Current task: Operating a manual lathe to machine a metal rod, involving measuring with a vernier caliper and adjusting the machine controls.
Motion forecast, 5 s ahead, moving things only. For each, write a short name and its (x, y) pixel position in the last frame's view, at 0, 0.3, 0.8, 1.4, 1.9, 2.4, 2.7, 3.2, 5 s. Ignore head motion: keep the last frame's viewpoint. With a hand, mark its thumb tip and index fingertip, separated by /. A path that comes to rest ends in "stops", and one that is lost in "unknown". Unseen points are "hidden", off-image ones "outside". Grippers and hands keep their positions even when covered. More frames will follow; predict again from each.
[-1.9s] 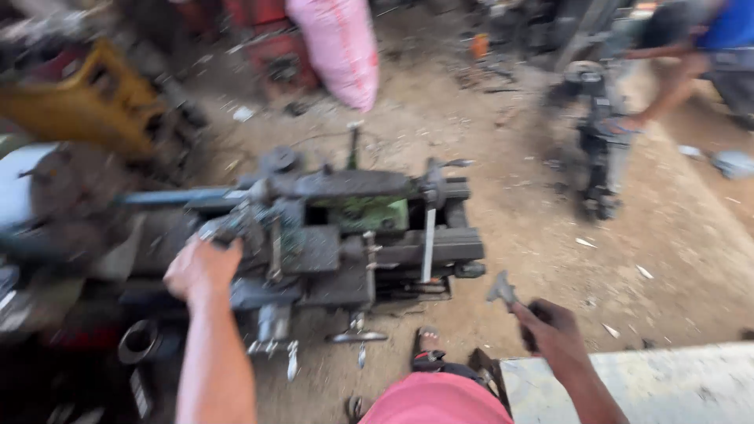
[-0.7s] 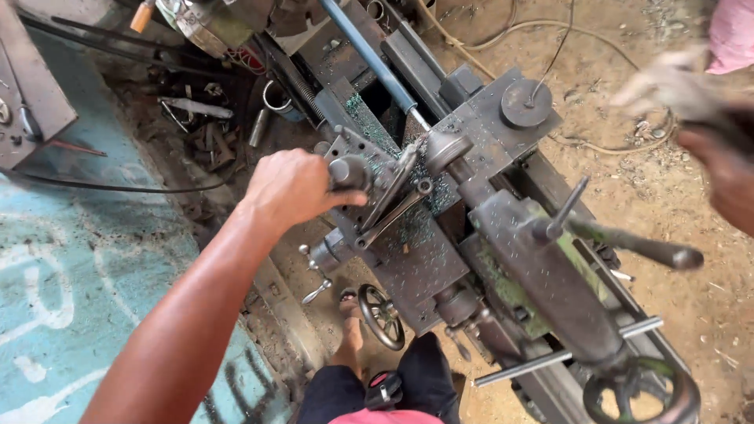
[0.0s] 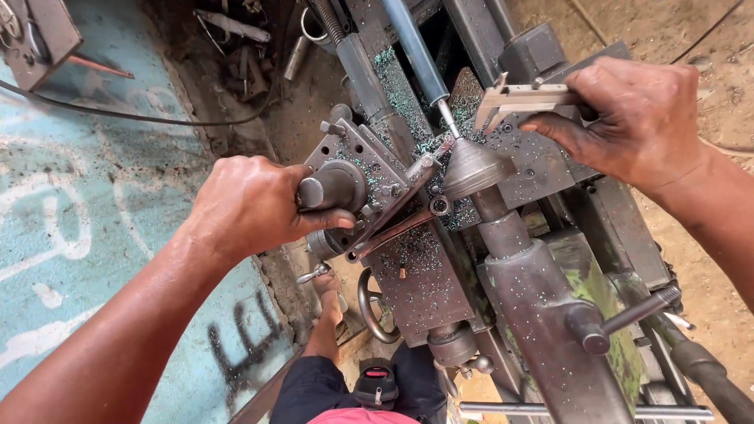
steel vernier caliper: (560, 98) (537, 93) (528, 99) (522, 102) (517, 99) (515, 103) (513, 103) (512, 102) hidden
left hand: (349, 228)/(284, 204) (350, 228)/(287, 204) (352, 228)/(293, 201) (348, 227)/(293, 198) (347, 227)/(291, 200) (346, 230)/(293, 200) (345, 232)/(287, 204) (344, 229)/(291, 203) (310, 237)/(265, 189)
right hand: (521, 123)/(581, 107) (509, 111)/(563, 95) (506, 117)/(538, 80) (503, 117)/(539, 84) (502, 115)/(533, 82) (500, 120)/(537, 92) (499, 123)/(543, 94) (498, 126)/(552, 95) unknown

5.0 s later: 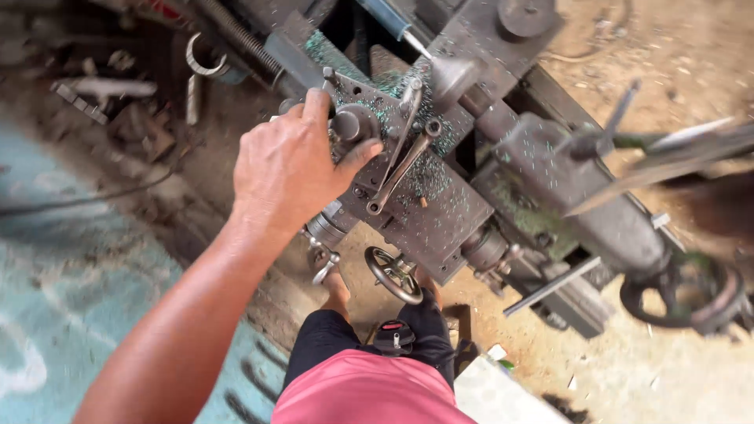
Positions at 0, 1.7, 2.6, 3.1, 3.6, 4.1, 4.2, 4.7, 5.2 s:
left hand: (382, 146)/(320, 124) outside outside outside (74, 37)/(81, 47) (240, 261)/(237, 257) (261, 276)/(255, 268) (372, 280)/(363, 280) (383, 262)/(381, 255)

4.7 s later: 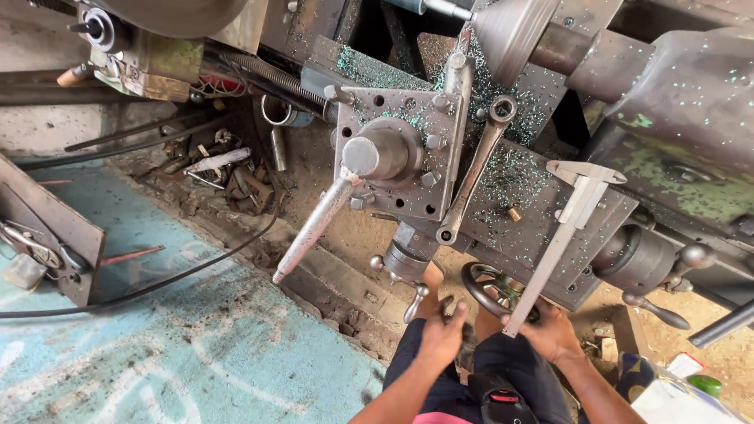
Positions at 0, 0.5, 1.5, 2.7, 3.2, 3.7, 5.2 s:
left hand: (464, 301)/(456, 300) (476, 275)/(474, 266) (474, 279)/(475, 286) (477, 276)/(464, 269) (467, 266)/(469, 270) (478, 274)/(479, 271) (482, 260)/(442, 251)
right hand: (503, 319)/(518, 292) (501, 313)/(519, 293) (527, 334)/(537, 291) (529, 336)/(536, 293) (527, 335)/(534, 290) (526, 333)/(529, 288) (513, 328)/(533, 292)

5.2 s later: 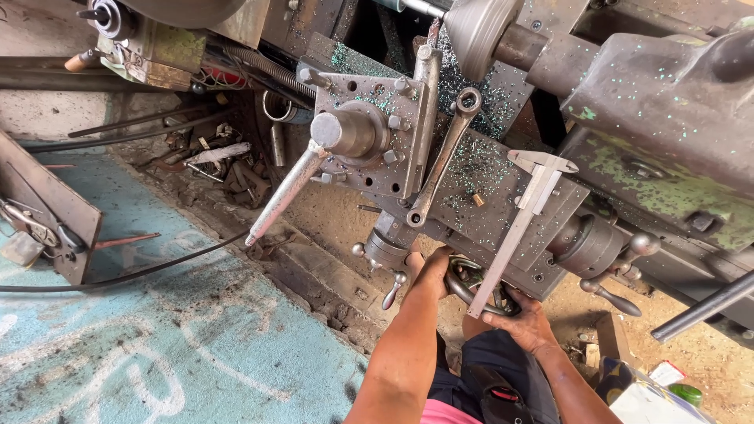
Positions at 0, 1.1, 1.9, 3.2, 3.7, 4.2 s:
left hand: (458, 251)/(422, 243) (457, 266)/(442, 262) (456, 270)/(459, 271) (456, 267)/(456, 268) stops
right hand: (486, 319)/(510, 287) (476, 315)/(488, 289) (469, 310)/(511, 289) (484, 327)/(509, 281) (489, 324)/(504, 281) (492, 322)/(504, 283)

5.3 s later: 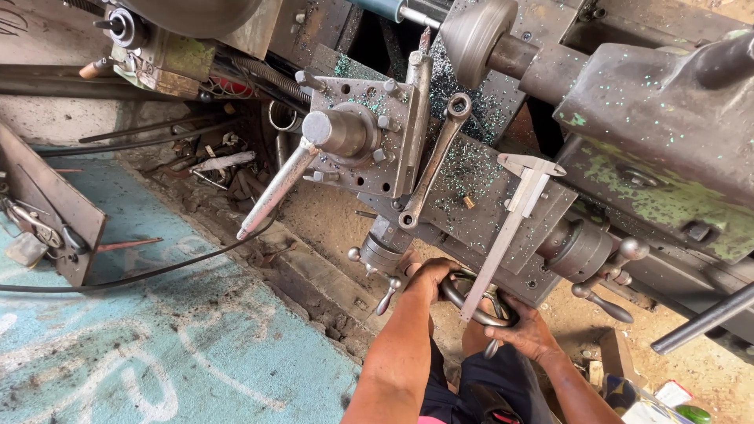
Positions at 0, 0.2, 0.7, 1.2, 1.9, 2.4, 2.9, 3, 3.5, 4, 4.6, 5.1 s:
spoked carriage handwheel: (476, 298) (476, 297) (473, 296) (471, 294) (466, 289) (470, 289) (467, 286) (467, 287) (471, 290) (462, 283) (463, 281) (479, 303)
left hand: (457, 269)/(455, 271) (456, 268)/(456, 270) (431, 253)/(406, 255) (368, 297)/(354, 295) (334, 314)/(323, 307) (319, 295)/(307, 289) (312, 280)/(304, 275) (312, 279)/(303, 274) (309, 277)/(299, 273) (311, 276)/(303, 272) (306, 287)/(306, 275) (320, 271)/(304, 270)
right hand: (486, 331)/(502, 293) (485, 331)/(502, 293) (480, 329)/(505, 296) (470, 329)/(504, 296) (468, 315)/(483, 311) (460, 314)/(506, 300) (451, 305)/(502, 293) (450, 305)/(505, 295) (476, 329)/(499, 314) (442, 294)/(501, 294) (441, 294)/(487, 322) (503, 318)/(510, 316)

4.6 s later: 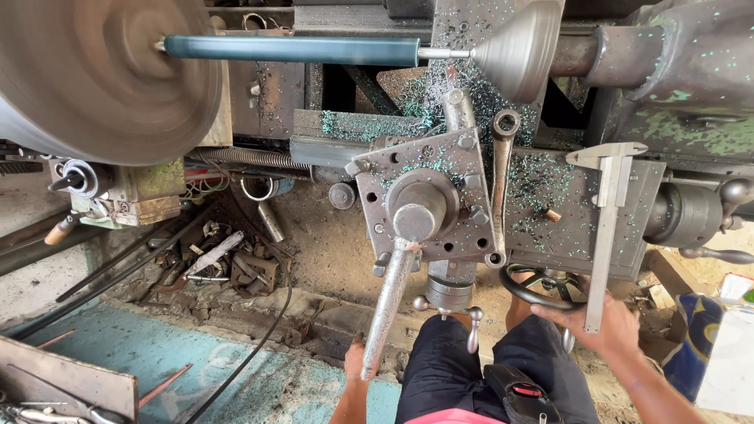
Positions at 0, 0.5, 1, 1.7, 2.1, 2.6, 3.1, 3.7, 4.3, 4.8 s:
spoked carriage handwheel: (547, 285) (550, 291) (556, 290) (556, 291) (558, 289) (555, 294) (550, 302) (547, 311) stops
cross-slide ball crank handle: (447, 310) (447, 310) (447, 310) (457, 314) stops
left hand: (371, 351)/(363, 338) (382, 331)/(362, 336) (397, 318)/(377, 317) (499, 337)/(414, 288) (499, 337)/(426, 288) (495, 339)/(423, 296) (491, 337)/(426, 302) (465, 335)/(428, 299) (458, 331)/(428, 300) (460, 331)/(430, 301)
right hand: (534, 309)/(590, 316) (582, 297)/(585, 291) (598, 311)/(592, 320) (601, 294)/(595, 295) (606, 293)/(597, 292) (591, 290)/(593, 293) (553, 301)/(581, 293) (456, 332)/(482, 306) (451, 313)/(468, 317) (451, 312)/(470, 319)

